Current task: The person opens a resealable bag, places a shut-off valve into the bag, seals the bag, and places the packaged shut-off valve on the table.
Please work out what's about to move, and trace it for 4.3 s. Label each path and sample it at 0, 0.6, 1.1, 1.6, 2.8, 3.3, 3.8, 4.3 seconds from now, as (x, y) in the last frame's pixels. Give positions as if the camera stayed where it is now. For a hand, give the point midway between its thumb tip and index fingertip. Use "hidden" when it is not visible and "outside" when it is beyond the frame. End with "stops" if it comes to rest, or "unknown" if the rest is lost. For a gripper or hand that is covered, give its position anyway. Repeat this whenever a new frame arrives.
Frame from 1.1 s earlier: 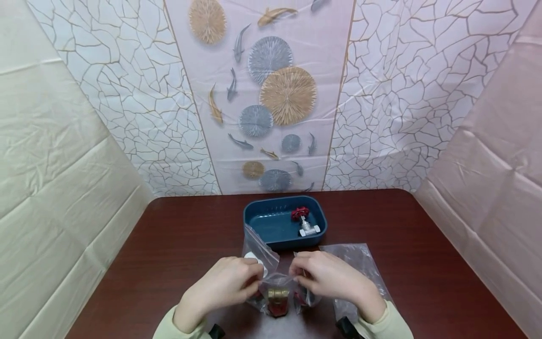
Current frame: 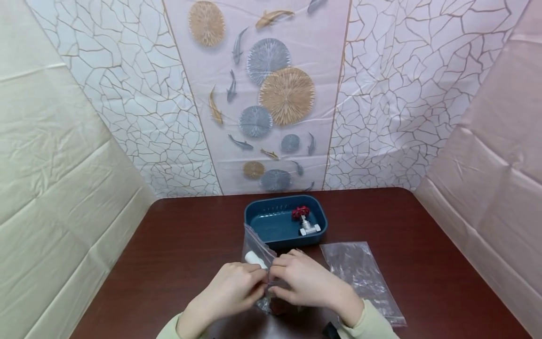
clear zip bag with brass valve: (278, 305) (277, 305) (276, 300) (278, 297) (274, 299) (284, 268) (287, 257) (285, 269)
left hand: (267, 283) (268, 289) (266, 290) (261, 288) (258, 287) (273, 267) (282, 258) (305, 240)
right hand: (276, 284) (277, 286) (283, 284) (299, 277) (300, 277) (297, 240) (300, 230) (339, 233)

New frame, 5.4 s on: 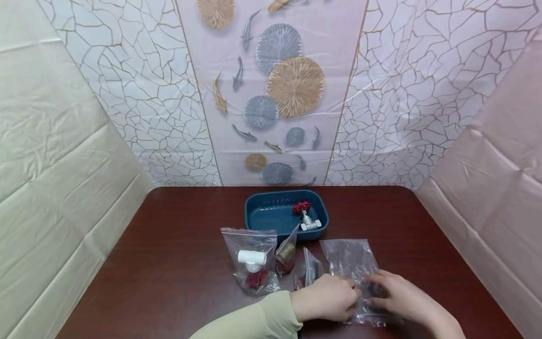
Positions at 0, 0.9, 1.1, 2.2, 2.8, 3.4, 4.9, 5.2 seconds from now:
clear resealable bag: (353, 278) (356, 276) (356, 275) (360, 260) (363, 258) (355, 257) (353, 266) (353, 267)
left hand: (357, 302) (362, 310) (363, 309) (363, 260) (360, 248) (347, 231) (345, 249) (345, 253)
right hand: (368, 293) (372, 306) (373, 302) (372, 273) (371, 278) (364, 292) (373, 233) (355, 210)

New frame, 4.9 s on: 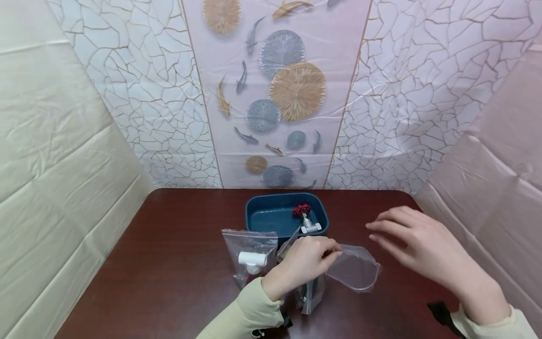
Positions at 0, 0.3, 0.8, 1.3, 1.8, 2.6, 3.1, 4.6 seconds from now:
right hand: (374, 235) (355, 212) (330, 211) (313, 225) (308, 226) (305, 227) (304, 228) (305, 214)

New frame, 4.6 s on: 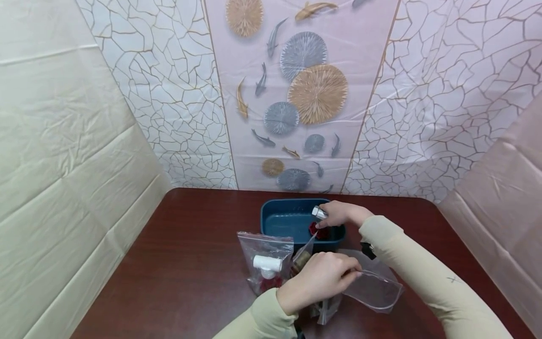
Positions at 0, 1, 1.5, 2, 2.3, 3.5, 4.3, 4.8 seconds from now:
steel shut-off valve with red handwheel: (320, 221) (324, 205) (351, 191) (377, 215) (409, 229) (395, 272) (380, 285) (374, 292)
left hand: (365, 272) (369, 275) (372, 281) (372, 274) (371, 266) (373, 261) (375, 263) (375, 266)
right hand: (321, 220) (329, 203) (354, 189) (379, 211) (405, 225) (396, 266) (383, 277) (377, 281)

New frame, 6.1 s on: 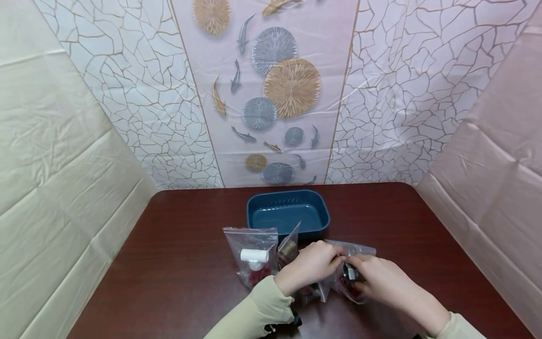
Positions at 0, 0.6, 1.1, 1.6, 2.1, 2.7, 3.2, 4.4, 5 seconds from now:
clear resealable bag: (351, 271) (352, 270) (353, 269) (353, 269) (355, 270) (359, 275) (364, 277) (367, 267) (365, 265)
steel shut-off valve with red handwheel: (351, 276) (357, 278) (359, 277) (358, 277) (359, 278) (361, 279) (362, 277) (363, 268) (361, 268)
left hand: (351, 257) (350, 268) (345, 277) (340, 276) (344, 276) (347, 273) (351, 269) (351, 250) (349, 250)
right hand: (353, 272) (365, 274) (371, 271) (372, 270) (376, 269) (382, 268) (390, 264) (401, 255) (395, 252)

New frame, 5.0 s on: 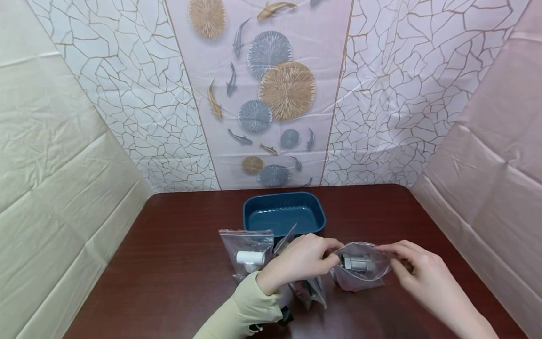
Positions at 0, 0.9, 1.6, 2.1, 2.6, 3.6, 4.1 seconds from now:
clear resealable bag: (360, 266) (362, 266) (362, 269) (362, 269) (361, 269) (349, 274) (345, 273)
left hand: (344, 250) (349, 247) (343, 258) (339, 255) (338, 258) (346, 260) (344, 262)
right hand: (389, 252) (391, 250) (396, 271) (404, 265) (399, 262) (348, 262) (348, 263)

